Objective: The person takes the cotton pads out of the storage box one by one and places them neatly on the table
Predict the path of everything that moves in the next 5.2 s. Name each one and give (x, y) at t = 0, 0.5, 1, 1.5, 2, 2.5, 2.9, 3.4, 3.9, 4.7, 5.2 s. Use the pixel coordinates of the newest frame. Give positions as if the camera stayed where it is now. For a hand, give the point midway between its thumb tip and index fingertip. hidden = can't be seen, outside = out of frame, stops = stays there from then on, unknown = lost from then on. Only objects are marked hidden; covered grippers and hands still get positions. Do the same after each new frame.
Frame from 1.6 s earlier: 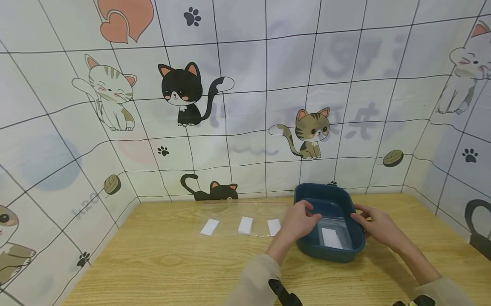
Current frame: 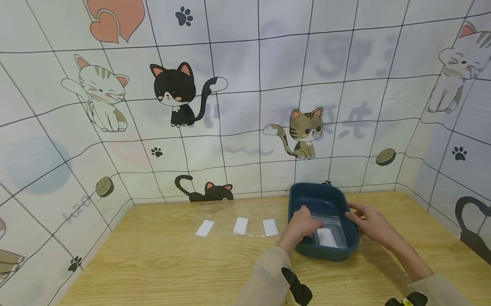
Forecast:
clear zip bag with white cotton pad: (325, 233) (326, 233) (327, 231) (327, 230) (327, 228) (328, 225) (328, 220) (327, 216) (319, 215) (296, 212) (282, 210)
left hand: (317, 215) (321, 219) (321, 226) (319, 227) (322, 222) (320, 217) (321, 213) (319, 211) (311, 211) (287, 208) (273, 207)

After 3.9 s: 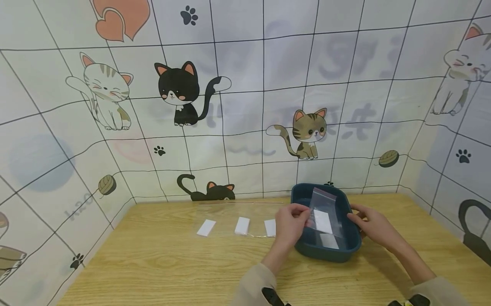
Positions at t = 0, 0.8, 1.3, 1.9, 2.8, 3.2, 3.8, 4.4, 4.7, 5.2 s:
clear zip bag with white cotton pad: (322, 216) (299, 213) (284, 210) (267, 209) (244, 201) (231, 197) (214, 197) (197, 203) (192, 207) (185, 212)
left hand: (314, 212) (289, 209) (276, 207) (259, 206) (235, 199) (224, 198) (206, 198) (188, 202) (183, 205) (176, 211)

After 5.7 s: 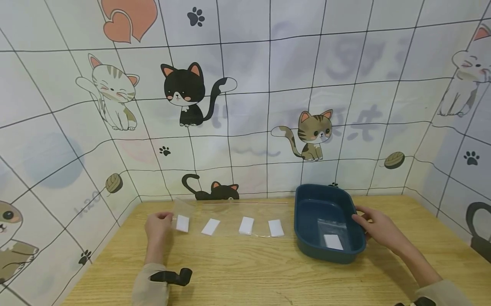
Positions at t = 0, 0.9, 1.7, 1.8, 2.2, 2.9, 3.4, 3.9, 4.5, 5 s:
left hand: (173, 215) (174, 220) (179, 213) (181, 212) (194, 204) (216, 198) (231, 196) (250, 199) (275, 200) (296, 203)

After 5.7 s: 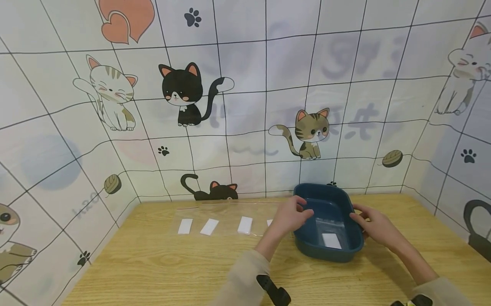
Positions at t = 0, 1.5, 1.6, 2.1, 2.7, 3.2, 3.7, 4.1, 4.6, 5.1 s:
clear zip bag with white cotton pad: (330, 235) (330, 235) (330, 235) (332, 234) (333, 233) (333, 230) (332, 220) (332, 216) (328, 214) (315, 213)
left hand: (313, 209) (322, 226) (322, 228) (321, 230) (328, 228) (330, 222) (329, 213) (328, 211) (323, 208) (310, 208)

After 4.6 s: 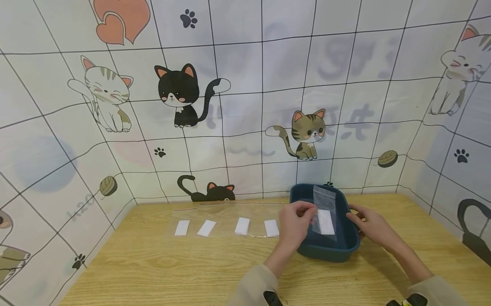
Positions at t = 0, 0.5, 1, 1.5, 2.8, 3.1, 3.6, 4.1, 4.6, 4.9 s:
clear zip bag with white cotton pad: (325, 214) (311, 213) (303, 215) (290, 217) (269, 235) (265, 242) (260, 252) (259, 259) (256, 262) (254, 261)
left hand: (320, 209) (306, 208) (295, 210) (283, 213) (263, 231) (259, 236) (253, 247) (249, 254) (243, 261) (242, 260)

